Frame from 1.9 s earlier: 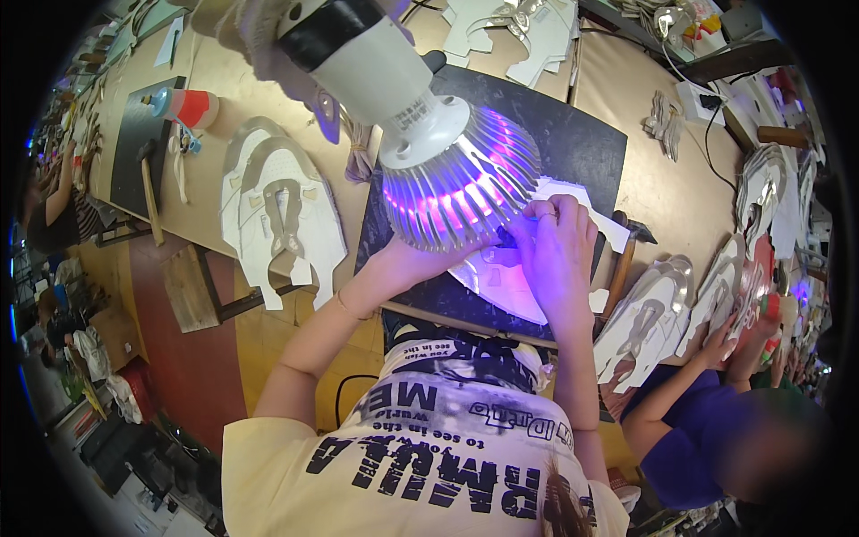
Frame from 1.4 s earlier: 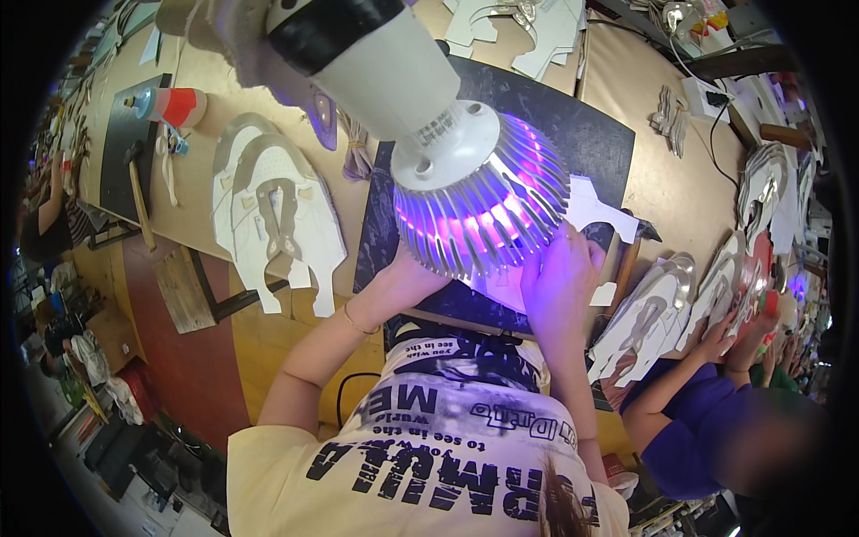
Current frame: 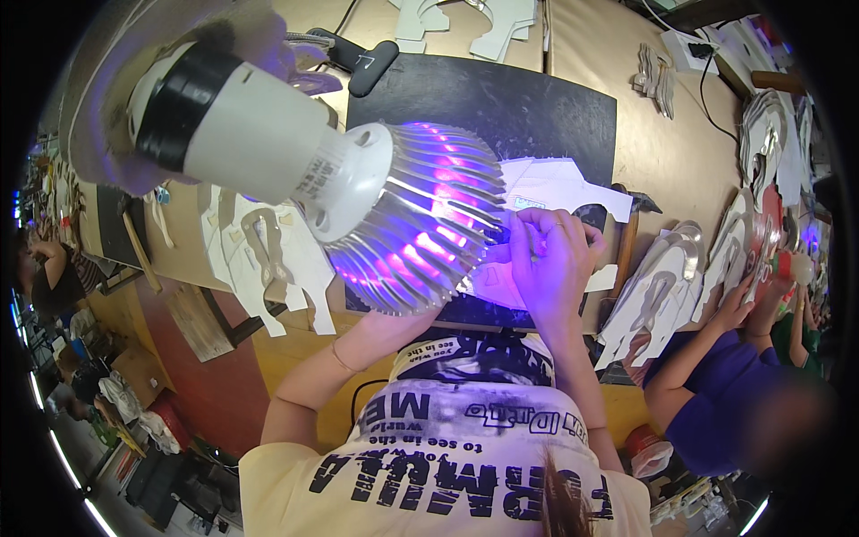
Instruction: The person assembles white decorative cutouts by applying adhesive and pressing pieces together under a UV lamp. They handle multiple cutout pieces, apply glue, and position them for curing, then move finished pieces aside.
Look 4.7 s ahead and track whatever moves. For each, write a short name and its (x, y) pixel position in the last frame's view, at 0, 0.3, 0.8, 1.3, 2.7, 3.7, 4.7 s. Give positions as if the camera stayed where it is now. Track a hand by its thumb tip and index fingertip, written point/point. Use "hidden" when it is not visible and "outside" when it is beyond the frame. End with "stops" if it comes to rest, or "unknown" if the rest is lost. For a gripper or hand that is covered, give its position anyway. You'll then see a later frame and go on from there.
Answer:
left hand: (435, 265)/(458, 231) (447, 265)/(472, 235) (482, 249)/(498, 207) (465, 256)/(506, 215) (468, 255)/(492, 217) (477, 258)/(480, 222) (477, 260)/(482, 221)
right hand: (518, 223)/(525, 219) (515, 221)/(523, 218) (517, 246)/(517, 227) (534, 235)/(556, 210) (524, 237)/(525, 225) (500, 252)/(506, 228) (513, 242)/(515, 231)

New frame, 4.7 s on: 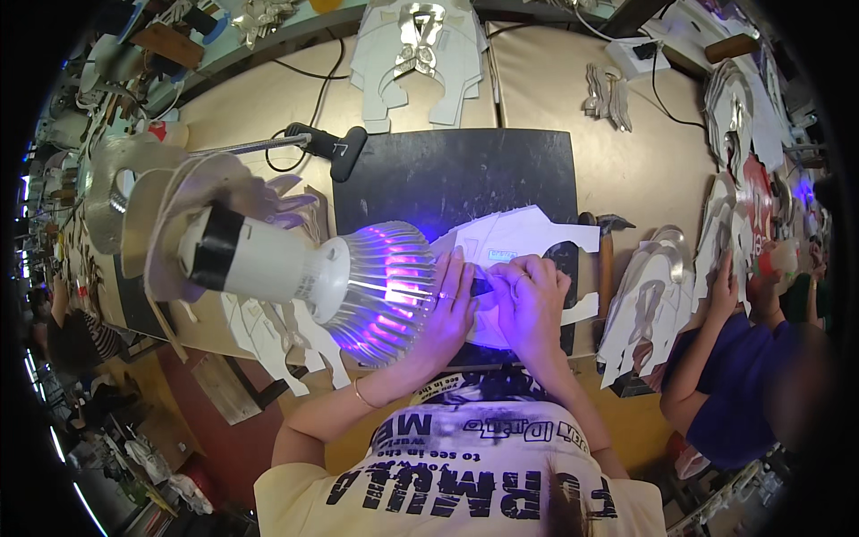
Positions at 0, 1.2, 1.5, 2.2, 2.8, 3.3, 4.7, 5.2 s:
white shoe upper cutout: (494, 262) (499, 260) (498, 259) (498, 261) (502, 261) (504, 258) (498, 286) (496, 249)
metallic U-shaped trim piece: (483, 277) (493, 273) (497, 272) (514, 271) (524, 274) (518, 273) (493, 204) (493, 204)
wooden-handled hammer: (605, 255) (605, 255) (605, 255) (605, 255) (605, 255) (605, 255) (605, 233) (655, 223)
left hand: (470, 303)/(467, 267) (455, 302)/(475, 262) (453, 307)/(488, 264) (459, 306)/(503, 263) (482, 304)/(526, 259) (478, 304)/(515, 263) (445, 305)/(391, 268) (442, 181)/(444, 135)
right hand: (496, 282)/(497, 271) (511, 272)/(515, 267) (509, 272)/(514, 270) (524, 270)/(531, 268) (529, 285)/(533, 269) (524, 289)/(528, 263) (595, 246)/(621, 223) (640, 227)/(646, 220)

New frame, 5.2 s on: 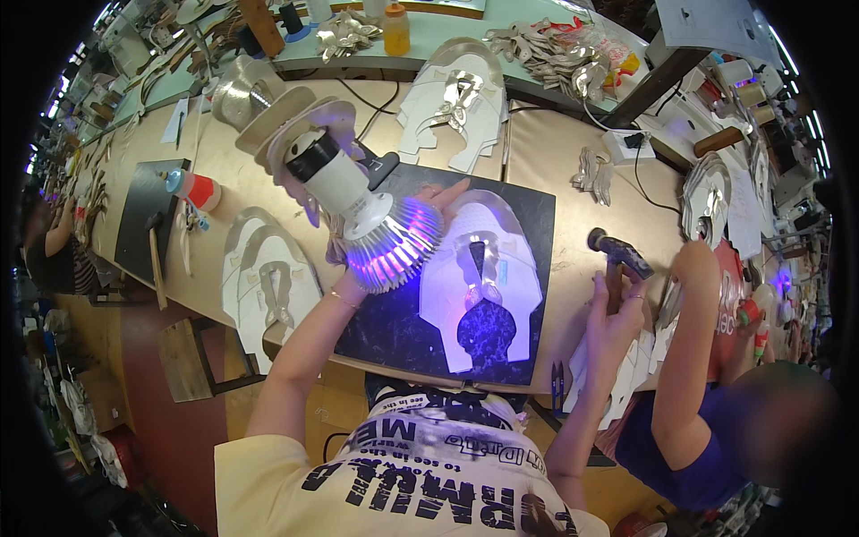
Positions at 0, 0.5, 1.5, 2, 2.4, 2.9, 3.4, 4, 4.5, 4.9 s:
white shoe upper cutout: (479, 275) (483, 276) (481, 276) (482, 275) (474, 164) (451, 107) stops
metallic U-shaped trim piece: (476, 248) (476, 248) (476, 248) (476, 248) (477, 146) (453, 94) stops
wooden-handled hammer: (615, 273) (536, 273) (496, 280) (518, 288) (559, 316) (552, 308) (557, 290) stops
white shoe upper cutout: hidden (632, 224) (632, 224) (632, 224) (632, 224) (632, 224) (632, 224) (632, 224) (632, 224) (543, 234)
left hand: (447, 216)/(458, 180) (478, 327)/(481, 281) (445, 304)/(422, 264) (443, 277)/(437, 255) (421, 166)/(416, 151) (464, 202)/(459, 160) (664, 377)/(693, 494) (702, 347)/(665, 532) (667, 392)/outside (468, 272)/(460, 236)
right hand: (602, 276)/(609, 273) (527, 293)/(527, 268) (506, 300)/(501, 261) (521, 301)/(525, 278) (545, 320)/(555, 306) (538, 312)/(556, 295) (534, 308)/(553, 291) (506, 343)/(512, 322) (535, 317)/(542, 297) (552, 292)/(552, 272)

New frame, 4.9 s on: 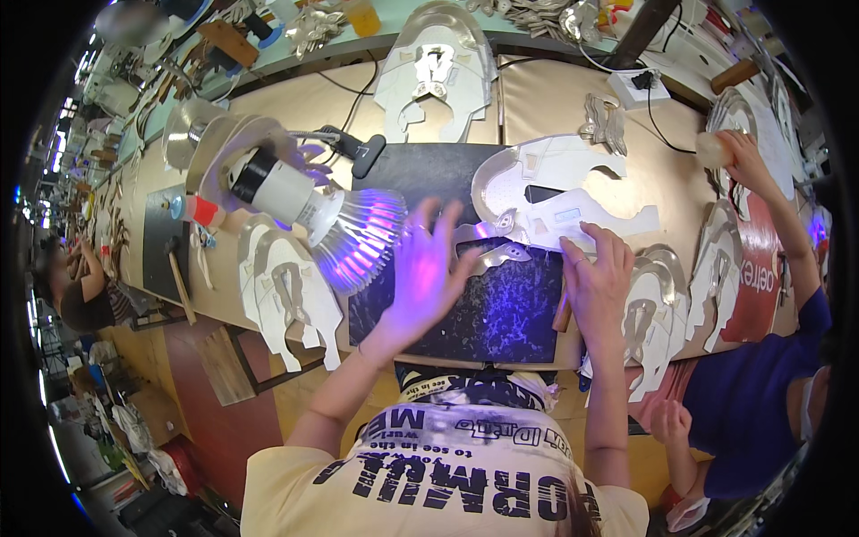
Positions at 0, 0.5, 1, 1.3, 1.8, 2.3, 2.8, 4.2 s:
white shoe upper cutout: (557, 195) (512, 216) (511, 218) (488, 200) (469, 263) (476, 256) stops
metallic U-shaped trim piece: (483, 242) (367, 294) (385, 309) (383, 343) (466, 363) (429, 314) (456, 319) (491, 298)
left hand: (473, 249)/(459, 212) (356, 280)/(355, 264) (390, 314)/(393, 276) (378, 352)/(394, 311) (437, 395)/(474, 335) (403, 325)/(457, 264) (458, 329)/(464, 301) (445, 274)/(468, 268)
right hand: (570, 260)/(567, 238) (482, 290)/(477, 269) (543, 165)/(552, 143) (514, 147)/(519, 147) (535, 266)/(542, 257) (594, 215)/(608, 202) (477, 352)/(479, 314) (522, 300)/(518, 284)

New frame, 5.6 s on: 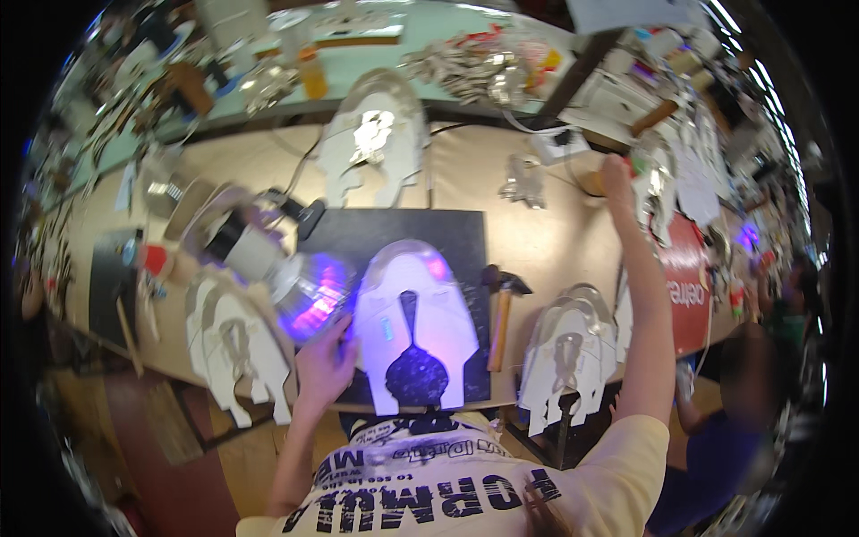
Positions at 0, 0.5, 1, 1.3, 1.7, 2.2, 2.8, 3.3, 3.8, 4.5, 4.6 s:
white shoe upper cutout: (411, 315) (428, 309) (430, 316) (424, 322) (423, 324) (420, 325) (427, 313) (425, 311) (425, 311) (422, 322) (422, 321)
amber glue bottle with red band: (604, 179) (539, 256) (451, 248) (445, 250) (441, 267) (438, 285) (494, 287) (464, 264) (463, 289) (438, 252) (451, 248)
left hand: (354, 335)/(349, 313) (376, 329)/(363, 296) (377, 335)/(374, 307) (378, 329)/(371, 322) (377, 328)/(368, 317) (379, 330)/(374, 301) (375, 330)/(371, 299) (373, 331)/(366, 300) (372, 332)/(365, 301) (369, 336)/(364, 307) (363, 337)/(358, 308)
right hand: (612, 171)/(615, 165) (525, 256)/(564, 224) (429, 249)/(452, 229) (414, 260)/(433, 240) (419, 278)/(429, 258) (415, 296)/(432, 273) (482, 275)/(498, 259) (436, 267)/(456, 247) (433, 302)/(451, 276) (419, 255)/(440, 238) (436, 245)/(449, 242)

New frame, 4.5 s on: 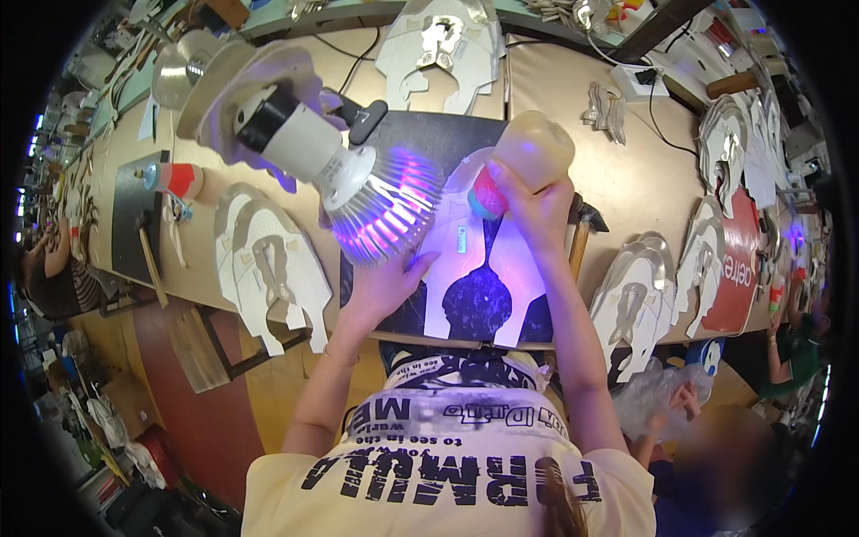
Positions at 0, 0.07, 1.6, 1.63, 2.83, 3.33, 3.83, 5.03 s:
white shoe upper cutout: (486, 242) (487, 241) (490, 222) (490, 222) (489, 223) (492, 224) (472, 255) (469, 257)
metallic U-shaped trim piece: hidden hidden (492, 231) (491, 222) (487, 215) (496, 215) (492, 248) (488, 249)
amber glue bottle with red band: (521, 164) (532, 162) (667, 157) stops
left hand: (426, 253)/(423, 220) (419, 254)/(416, 220) (471, 234)/(469, 228) (473, 226)/(470, 221) (480, 209)/(467, 208) (487, 214)/(471, 197) (478, 259)/(473, 238) (481, 263)/(480, 242)
right hand: (499, 164)/(519, 150) (516, 157)/(526, 156) (507, 228)/(509, 223) (507, 223)/(510, 219) (507, 224)/(504, 198) (529, 199)/(531, 181) (515, 283)/(510, 247) (500, 275)/(498, 235)

